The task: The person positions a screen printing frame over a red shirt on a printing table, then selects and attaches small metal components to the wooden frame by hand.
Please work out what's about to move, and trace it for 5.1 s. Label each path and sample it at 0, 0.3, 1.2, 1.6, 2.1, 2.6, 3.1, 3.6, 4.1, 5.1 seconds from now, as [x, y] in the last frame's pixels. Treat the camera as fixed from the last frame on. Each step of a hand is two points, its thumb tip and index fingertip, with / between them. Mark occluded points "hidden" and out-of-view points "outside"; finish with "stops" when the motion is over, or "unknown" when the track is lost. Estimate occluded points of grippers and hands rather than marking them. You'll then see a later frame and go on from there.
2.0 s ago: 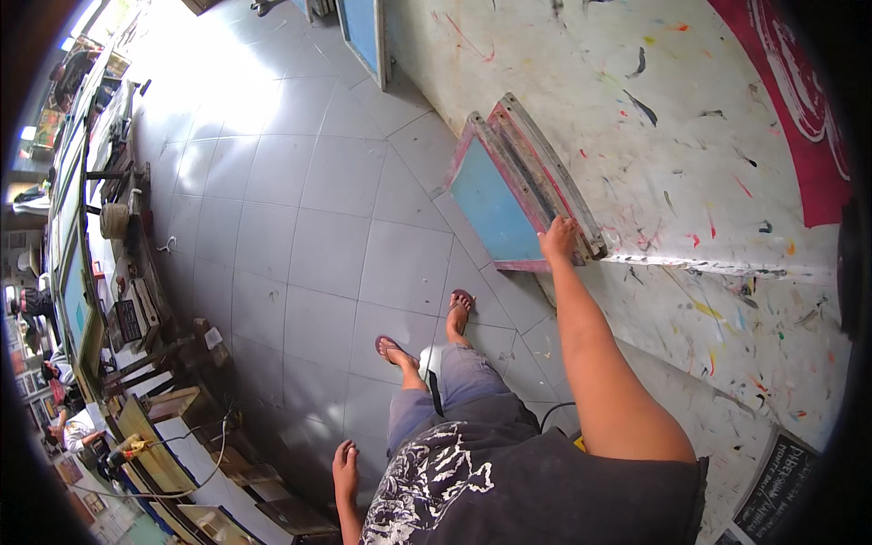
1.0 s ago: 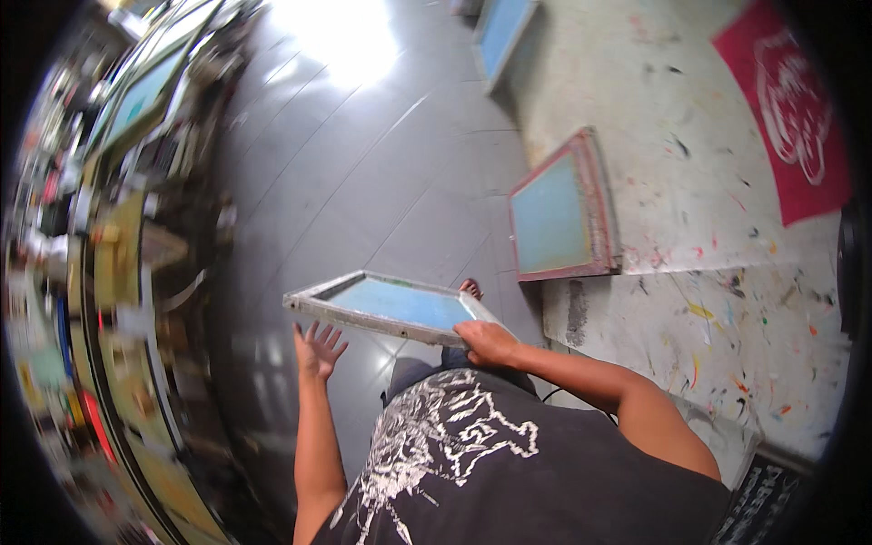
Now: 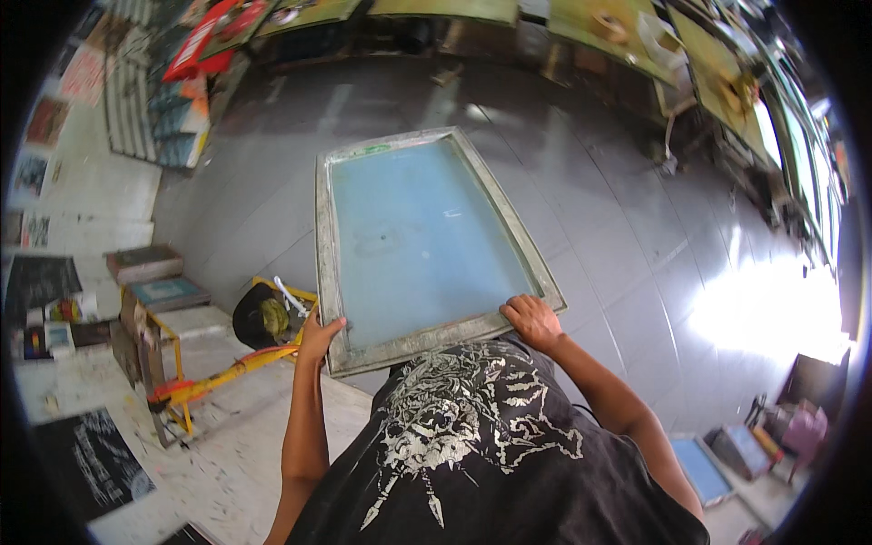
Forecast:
screen printing frame with light blue mesh: [420, 240] [358, 222] [141, 112] [120, 136] [95, 145] [82, 137] [84, 124] [104, 173] [91, 122] [194, 42]
left hand: [343, 320]/[334, 304] [328, 360]/[308, 340] [185, 226]/[177, 232] [174, 222]/[167, 235] [139, 206]/[134, 214] [126, 174]/[126, 181] [68, 197]/[53, 234] [100, 232]/[93, 250] [90, 192]/[96, 192] [168, 75]/[173, 77]
right hand: [515, 319]/[505, 310] [498, 302]/[484, 296] [289, 90]/[277, 89] [244, 86]/[234, 86] [195, 93]/[184, 93] [149, 136]/[154, 130] [117, 94]/[122, 87] [85, 138]/[83, 132] [115, 95]/[120, 82] [210, 48]/[219, 53]

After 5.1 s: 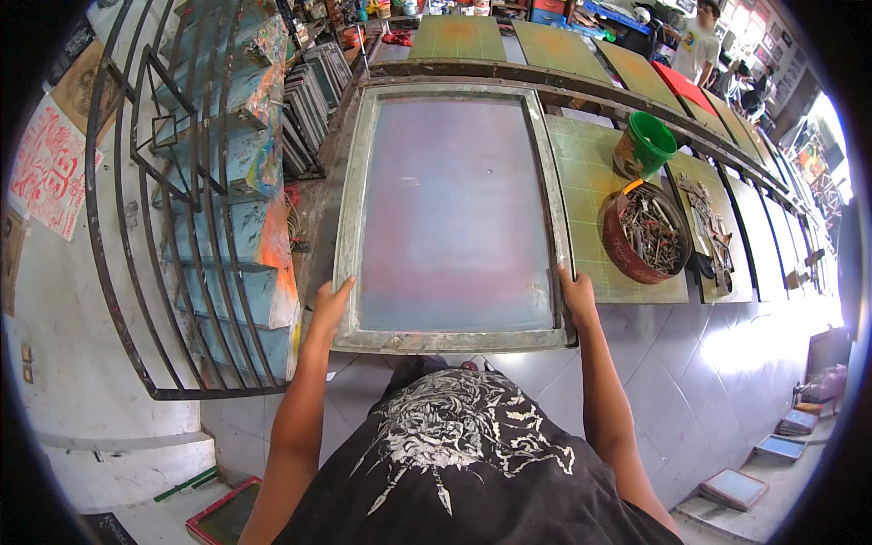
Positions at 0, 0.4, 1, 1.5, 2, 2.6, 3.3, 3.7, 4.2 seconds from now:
left hand: [352, 279]/[352, 280] [356, 259]/[356, 261] [352, 262]/[353, 261] [350, 268]/[352, 268] [350, 275]/[351, 275] [351, 273]/[350, 274] [354, 277]/[353, 276] stops

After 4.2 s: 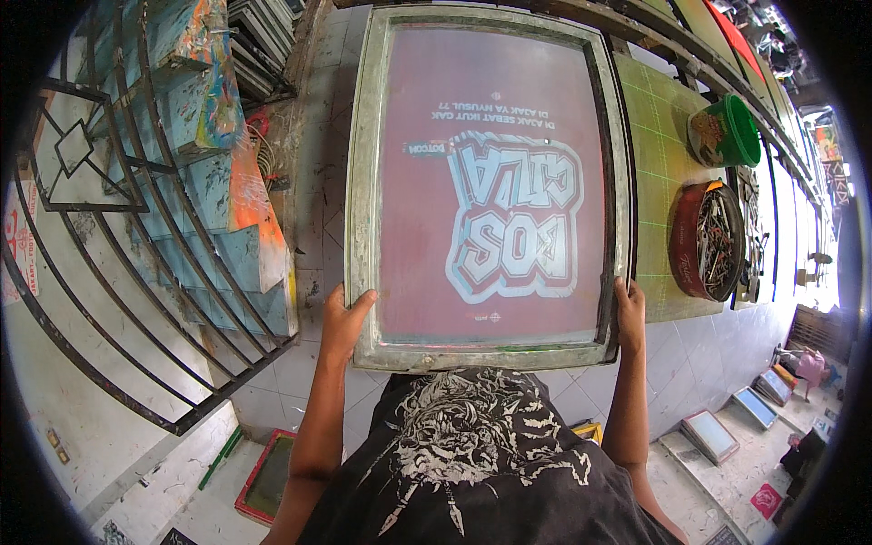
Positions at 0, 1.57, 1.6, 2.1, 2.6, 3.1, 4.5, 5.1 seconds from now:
screen printing frame with light blue mesh: [492, 180] [491, 177] [490, 177] [493, 179] [493, 183] [489, 180] [491, 183] [495, 211]
left hand: [371, 292]/[369, 284] [372, 295]/[370, 285] [372, 294]/[370, 284] [363, 301]/[356, 281] [357, 315]/[347, 294] [364, 320]/[352, 296] [363, 332]/[351, 308] [355, 320]/[343, 298]
right hand: [618, 277]/[610, 283] [615, 279]/[609, 283] [615, 279]/[609, 283] [616, 276]/[607, 279] [605, 293]/[600, 287] [615, 298]/[607, 296] [621, 305]/[614, 302] [617, 300]/[612, 293]

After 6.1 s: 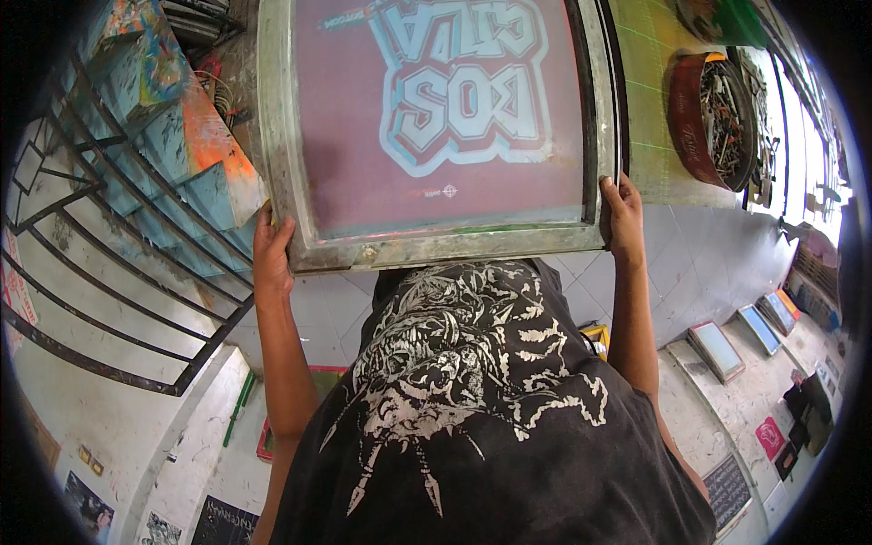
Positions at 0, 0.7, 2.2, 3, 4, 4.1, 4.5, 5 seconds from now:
screen printing frame with light blue mesh: [441, 68] [436, 52] [431, 45] [432, 46] [433, 70] [435, 69] stops

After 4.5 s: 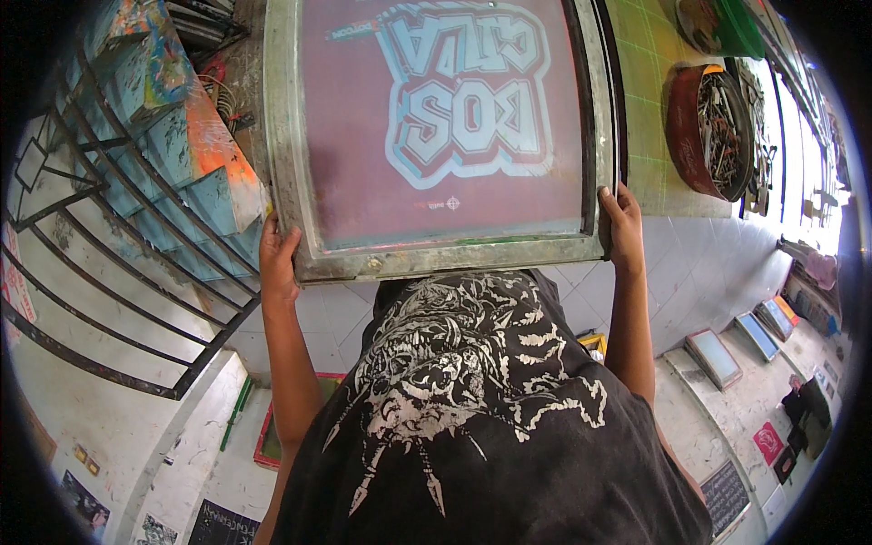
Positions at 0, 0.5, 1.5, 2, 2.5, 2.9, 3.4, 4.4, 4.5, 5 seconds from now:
screen printing frame with light blue mesh: [440, 79] [444, 78] [444, 78] [444, 79] [442, 80] [443, 82] [441, 70] [438, 54] stops
right hand: [603, 187]/[597, 184] [603, 189]/[595, 183] [604, 188]/[595, 186] [604, 187]/[596, 184] [605, 186]/[597, 184] [605, 187]/[596, 185] [607, 180]/[598, 173] [607, 161]/[598, 155] stops

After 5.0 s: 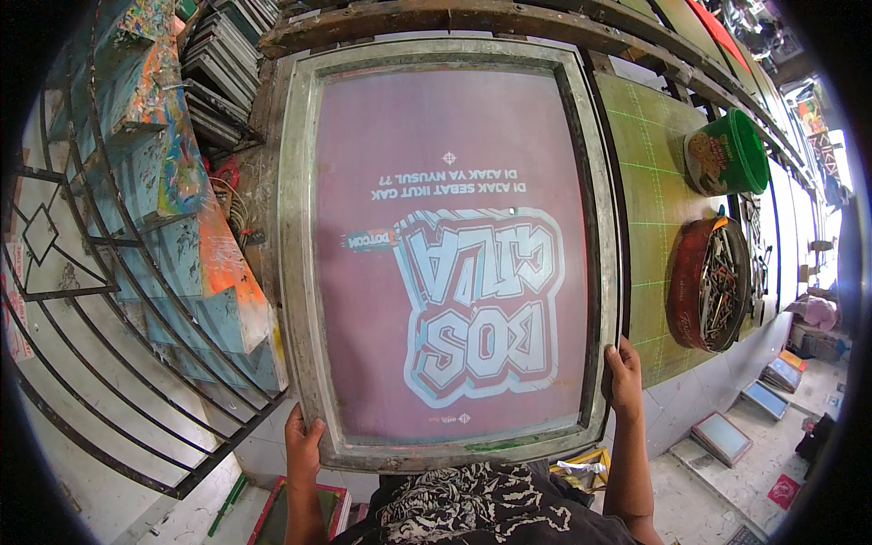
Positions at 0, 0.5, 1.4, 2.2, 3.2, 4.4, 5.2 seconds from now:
screen printing frame with light blue mesh: [451, 249] [451, 250] [453, 249] [451, 274] [452, 266] [454, 255] [454, 255]
left hand: [322, 421]/[313, 395] [323, 421]/[314, 395] [321, 418]/[315, 398] [313, 413]/[300, 393] [315, 400]/[293, 375] [426, 291]/[398, 232] [441, 437]/[434, 396]
right hand: [609, 347]/[600, 338] [610, 348]/[600, 338] [610, 349]/[600, 339] [610, 344]/[604, 340] [607, 334]/[606, 322] [520, 378]/[540, 338] [527, 435]/[540, 401]

